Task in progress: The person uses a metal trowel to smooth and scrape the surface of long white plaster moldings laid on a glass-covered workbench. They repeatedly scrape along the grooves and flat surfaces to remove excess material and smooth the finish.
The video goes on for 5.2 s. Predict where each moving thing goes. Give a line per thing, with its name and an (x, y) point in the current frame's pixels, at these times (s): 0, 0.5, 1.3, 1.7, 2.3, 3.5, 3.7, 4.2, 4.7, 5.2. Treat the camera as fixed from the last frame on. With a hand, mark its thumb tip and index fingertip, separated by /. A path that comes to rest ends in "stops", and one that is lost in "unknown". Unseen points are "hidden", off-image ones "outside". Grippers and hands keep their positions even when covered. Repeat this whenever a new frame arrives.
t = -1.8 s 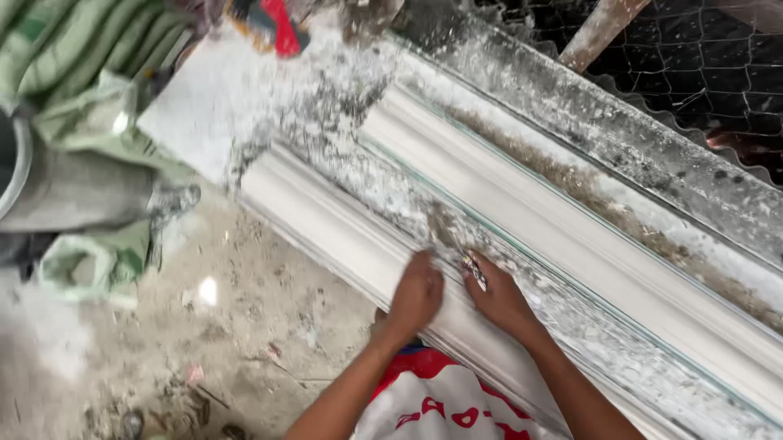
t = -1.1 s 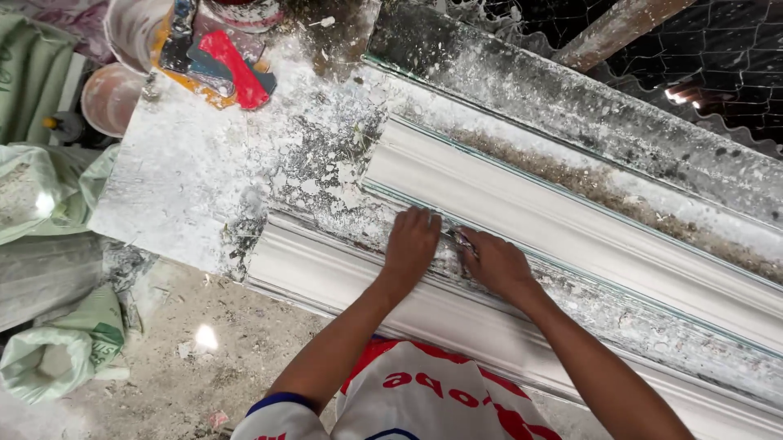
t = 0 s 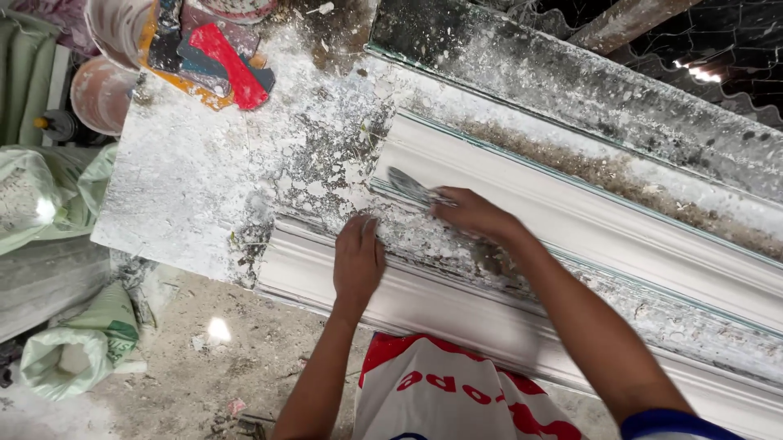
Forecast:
metal putty knife with yellow-black handle: (422, 193) (422, 200) (398, 179) (385, 174) (477, 212) (431, 203) (555, 260) (487, 213) (631, 278) (545, 258)
left hand: (376, 239)/(373, 218) (372, 237)/(371, 220) (383, 206)/(385, 199) (372, 181)/(365, 166) (471, 216)/(456, 204) (400, 193)/(432, 195) (526, 265)/(528, 261) (477, 212)/(470, 204) (609, 273)/(604, 272) (506, 241)/(539, 244)
right hand: (430, 210)/(428, 204) (431, 214)/(433, 194) (486, 280)/(493, 257) (590, 295)/(614, 287) (587, 298)/(614, 286) (587, 296)/(615, 286) (587, 294)/(614, 286) (585, 294)/(613, 284) (586, 297)/(614, 288) (702, 357)/(725, 349)

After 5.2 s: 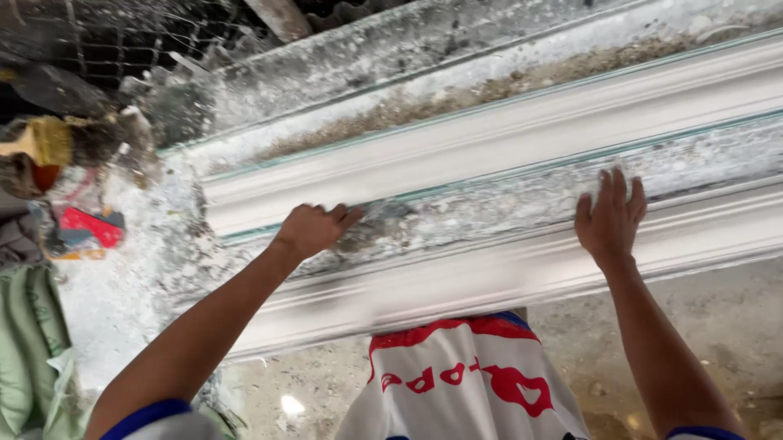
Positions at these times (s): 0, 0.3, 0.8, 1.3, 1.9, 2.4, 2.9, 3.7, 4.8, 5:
metal putty knife with yellow-black handle: (371, 213) (539, 173) (409, 189) (532, 173) (534, 173) (491, 173) (700, 123) (603, 131) outside outside
left hand: (322, 223)/(356, 205) (510, 181)/(515, 174) (395, 201)/(391, 186) (512, 187)/(525, 166) (504, 182)/(514, 172) (459, 188)/(475, 171) (670, 130)/(660, 131) (590, 144)/(579, 135) outside outside/(777, 125)
right hand: (585, 197)/(604, 173) (587, 189)/(609, 165) (601, 187)/(624, 160) (605, 186)/(623, 160) (605, 179)/(628, 153) (655, 178)/(674, 154) (670, 177)/(692, 148) (666, 182)/(681, 158) outside outside

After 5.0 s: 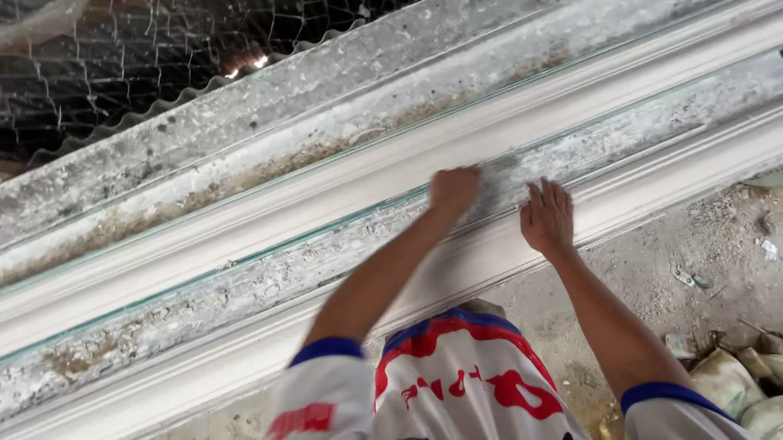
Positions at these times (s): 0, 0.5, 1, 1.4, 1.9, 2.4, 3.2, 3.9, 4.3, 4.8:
metal putty knife with yellow-black handle: (488, 171) (404, 188) (509, 160) (540, 153) (512, 174) (647, 126) (568, 157) (558, 159) (674, 114) (540, 153)
left hand: (469, 184)/(469, 183) (392, 200)/(383, 195) (502, 169)/(485, 174) (533, 164)/(520, 163) (499, 190)/(499, 174) (630, 143)/(625, 142) (554, 170)/(555, 158) (542, 173)/(549, 158) (650, 130)/(647, 133) (533, 163)/(523, 157)
right hand: (526, 203)/(534, 182) (530, 201)/(534, 181) (598, 173)/(605, 148) (640, 151)/(645, 126) (644, 152)/(648, 126) (644, 157)/(658, 128) (675, 144)/(682, 123) stops

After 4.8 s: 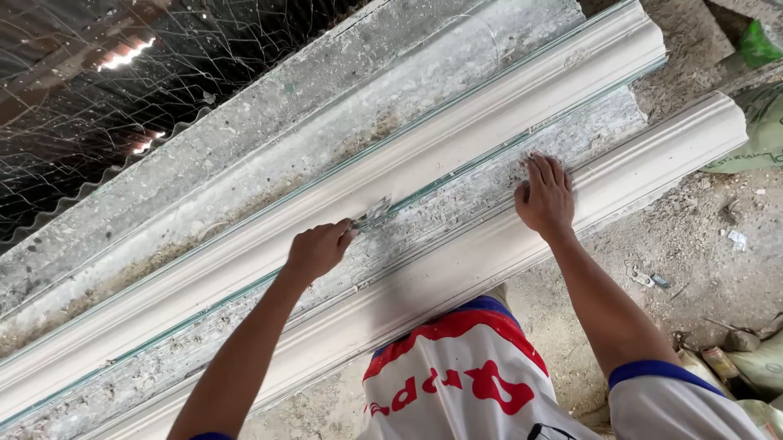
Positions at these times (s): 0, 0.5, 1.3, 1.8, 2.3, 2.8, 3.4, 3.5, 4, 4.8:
metal putty knife with yellow-black handle: (365, 219) (556, 111) (586, 111) (532, 132) (652, 67) (587, 117) (609, 102) (613, 102) (583, 112) outside
left hand: (352, 234)/(349, 224) (542, 128)/(527, 138) (567, 126)/(564, 122) (523, 150)/(514, 139) (638, 81)/(623, 87) (564, 132)/(573, 112) (583, 120)/(590, 102) (588, 120)/(597, 101) (552, 132)/(568, 113) outside
right hand: (525, 183)/(533, 158) (507, 194)/(515, 167) (634, 119)/(642, 93) (635, 119)/(644, 98) (635, 123)/(645, 97) (637, 122)/(646, 96) (643, 115)/(649, 95) (643, 116)/(649, 97) (646, 113)/(654, 103) (649, 115)/(657, 103)

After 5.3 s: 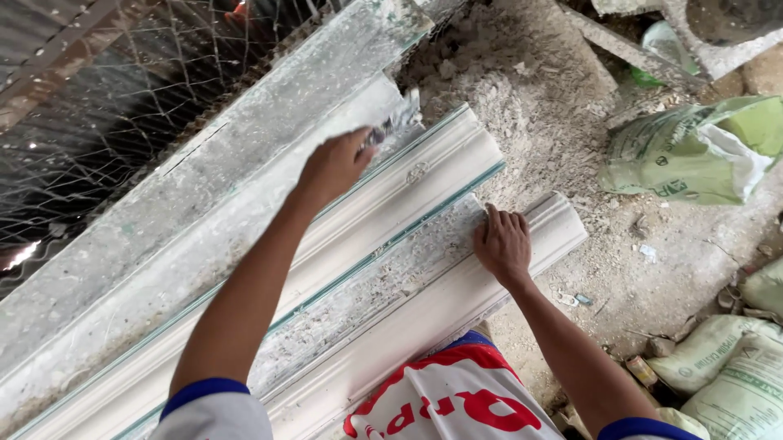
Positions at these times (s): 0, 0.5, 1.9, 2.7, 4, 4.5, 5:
metal putty knife with yellow-black handle: (385, 128) (322, 325) outside outside outside outside outside
left hand: (369, 152)/(368, 134) (332, 348)/(324, 340) outside outside outside outside outside
right hand: (484, 222)/(490, 203) (473, 218)/(477, 199) outside outside outside outside outside

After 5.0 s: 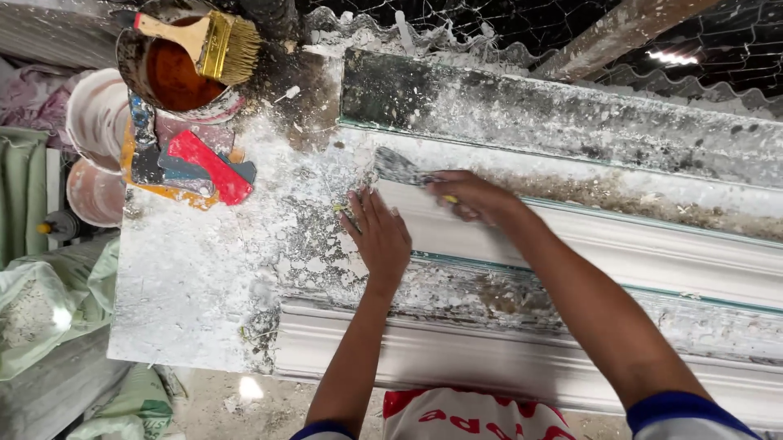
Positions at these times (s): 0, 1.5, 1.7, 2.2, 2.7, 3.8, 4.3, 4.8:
metal putty knife with yellow-black handle: (420, 178) (507, 186) (587, 213) (509, 203) (488, 194) (556, 180) (751, 232) (688, 212)
left hand: (394, 210)/(373, 191) (504, 196)/(494, 185) (575, 218)/(559, 212) (481, 209)/(505, 207) (448, 190)/(490, 193) (556, 188)/(540, 174) (731, 233)/(712, 226) (685, 221)/(661, 206)
right hand: (434, 192)/(430, 188) (631, 296)/(656, 278) (633, 300)/(652, 280) (630, 297)/(655, 278) (627, 295)/(652, 277) (778, 325)/outside (776, 329)/outside outside

